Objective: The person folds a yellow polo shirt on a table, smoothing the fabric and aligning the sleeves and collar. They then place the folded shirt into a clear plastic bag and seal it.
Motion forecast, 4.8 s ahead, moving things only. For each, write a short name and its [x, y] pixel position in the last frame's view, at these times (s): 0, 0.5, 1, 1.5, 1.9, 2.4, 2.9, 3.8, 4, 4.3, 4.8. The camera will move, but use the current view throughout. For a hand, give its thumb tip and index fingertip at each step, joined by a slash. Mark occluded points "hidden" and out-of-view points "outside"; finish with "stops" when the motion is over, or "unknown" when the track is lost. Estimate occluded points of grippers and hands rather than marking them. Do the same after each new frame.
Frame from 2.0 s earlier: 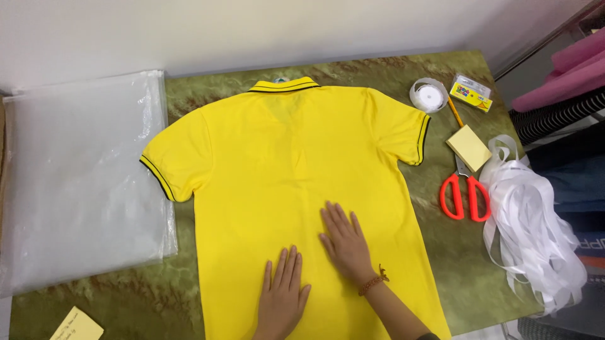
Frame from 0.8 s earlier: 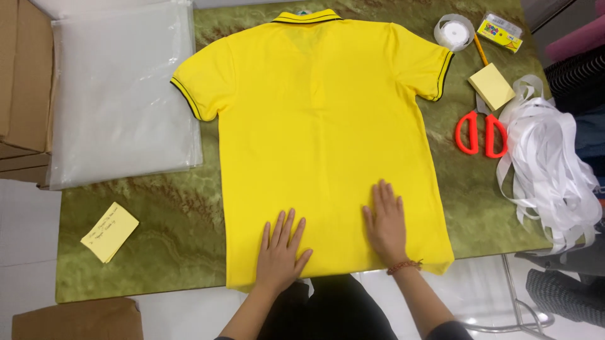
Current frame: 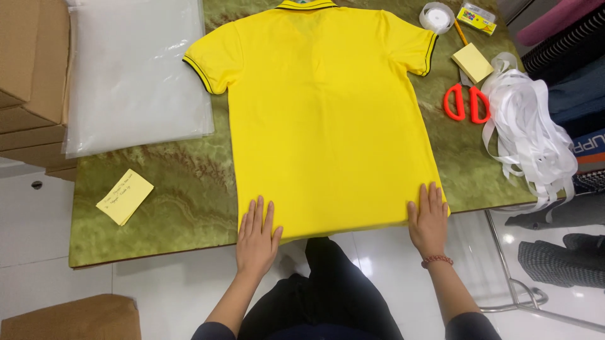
left hand: [282, 228]/[274, 204] [277, 235]/[269, 210] [283, 221]/[270, 198] [323, 186]/[311, 162] [323, 185]/[311, 159] [320, 127]/[306, 104] [343, 87]/[331, 64] [343, 86]/[330, 64] [343, 85]/[330, 64] [342, 84]/[330, 63] [391, 68]/[392, 63]
right hand: [410, 202]/[421, 185] [280, 233]/[277, 207] [393, 183]/[403, 167] [335, 172]/[335, 149] [402, 133]/[403, 115] [328, 89]/[331, 70] [379, 95]/[385, 74] [390, 44]/[385, 31] [393, 37]/[393, 24] [382, 47]/[378, 33] [416, 27]/[409, 24]

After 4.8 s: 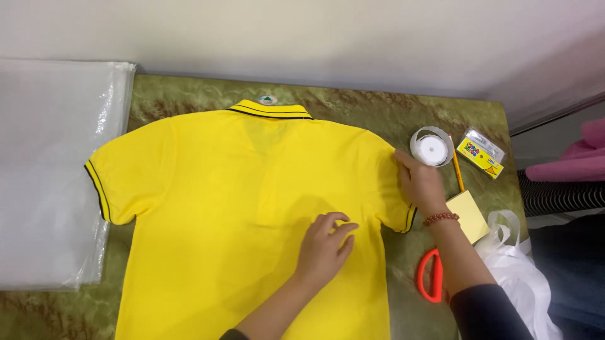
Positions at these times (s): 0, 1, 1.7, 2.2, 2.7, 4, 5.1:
yellow polo shirt: [257, 247] [252, 254] [254, 250] [261, 259] [261, 259] [261, 242] [245, 259]
left hand: [352, 236]/[356, 227] [365, 236]/[372, 225] [381, 237]/[376, 228] [352, 247]/[346, 218] [173, 282]/[161, 258] [113, 160]/[114, 154] [74, 165]/[103, 166]
right hand: [400, 165]/[394, 154] [403, 168]/[397, 159] [373, 196]/[368, 175] [372, 180]/[379, 157] [313, 212]/[320, 187] [127, 172]/[138, 149] [68, 181]/[117, 163]

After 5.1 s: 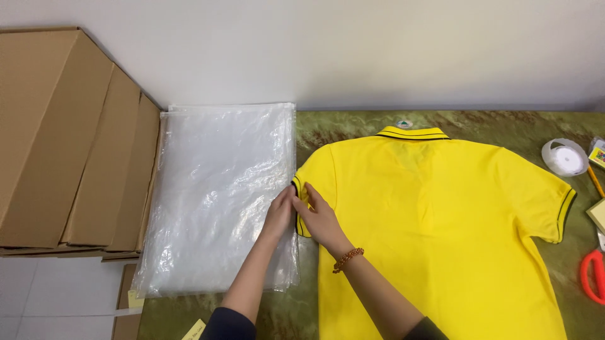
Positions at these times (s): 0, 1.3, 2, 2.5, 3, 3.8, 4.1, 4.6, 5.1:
yellow polo shirt: [427, 263] [432, 281] [428, 286] [463, 273] [464, 271] [480, 300] [486, 321] [487, 332] [486, 336]
left hand: [293, 185]/[293, 186] [323, 311]/[306, 286] outside outside outside outside outside outside outside
right hand: [292, 198]/[308, 183] [356, 194]/[356, 189] [389, 181]/[383, 168] [452, 181]/[445, 166] [478, 189]/[453, 182] outside outside outside outside

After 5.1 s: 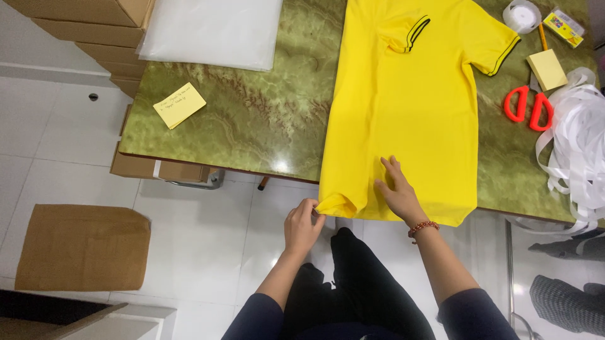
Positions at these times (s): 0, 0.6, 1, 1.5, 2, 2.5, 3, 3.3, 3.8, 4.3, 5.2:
yellow polo shirt: [405, 99] [403, 99] [404, 96] [408, 92] [407, 85] [405, 66] [405, 65] [403, 64] [403, 76] [402, 52] [404, 75]
left hand: [321, 214]/[317, 209] [308, 226]/[310, 221] [328, 194]/[311, 185] [316, 180]/[313, 182] [356, 107]/[349, 86] [363, 71]/[356, 49] [371, 22]/[367, 2] [375, 9]/outside [377, 9]/outside outside outside
right hand: [377, 181]/[381, 159] [375, 182]/[380, 160] [375, 183]/[381, 160] [373, 150]/[381, 134] [372, 104]/[370, 100] [414, 32]/[404, 49] [405, 49]/[408, 52] [428, 25]/[431, 28] [419, 33]/[429, 32] [381, 22]/[380, 6] [386, 55]/[393, 48]

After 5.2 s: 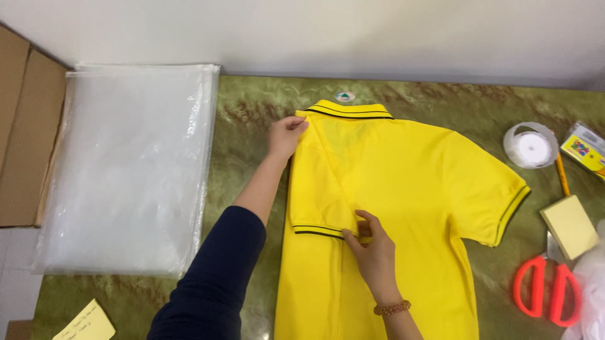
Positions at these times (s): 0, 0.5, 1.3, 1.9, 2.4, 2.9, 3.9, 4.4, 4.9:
yellow polo shirt: [373, 246] [357, 232] [376, 250] [376, 266] [349, 268] [343, 261] [340, 276] [338, 293] [341, 285]
left hand: [307, 123]/[306, 121] [368, 121]/[368, 107] [519, 212]/[504, 186] [455, 183]/[439, 147] [412, 172]/[430, 115] [331, 182]/[322, 134] outside outside outside
right hand: [345, 233]/[355, 216] [525, 180]/[536, 171] [466, 195]/[482, 168] outside outside outside outside outside outside

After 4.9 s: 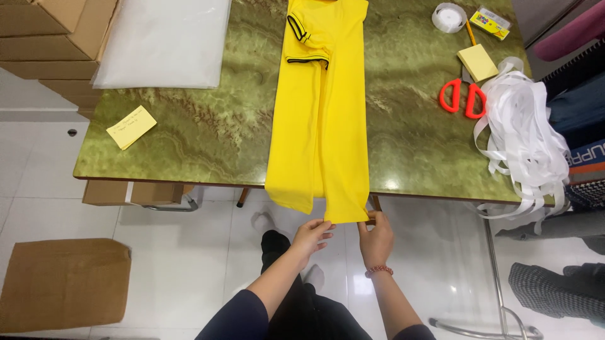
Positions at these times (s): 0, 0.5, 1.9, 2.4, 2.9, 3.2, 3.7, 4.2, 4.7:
yellow polo shirt: [321, 93] [321, 95] [321, 93] [322, 92] [320, 97] [320, 97] [326, 88] [326, 67] [320, 83]
left hand: [330, 222]/[331, 222] [323, 223]/[322, 223] [320, 193]/[317, 191] [322, 191]/[319, 191] [315, 150]/[311, 153] [307, 80]/[309, 82] [304, 33]/[300, 42] [321, 13]/[320, 4] [318, 10]/outside
right hand: [360, 219]/[365, 217] [368, 204]/[368, 202] [370, 211]/[373, 217] [358, 170]/[366, 151] [354, 144]/[363, 128] [358, 110]/[364, 99] [380, 44]/[380, 33] [378, 17]/[367, 2] [362, 12]/[365, 14]

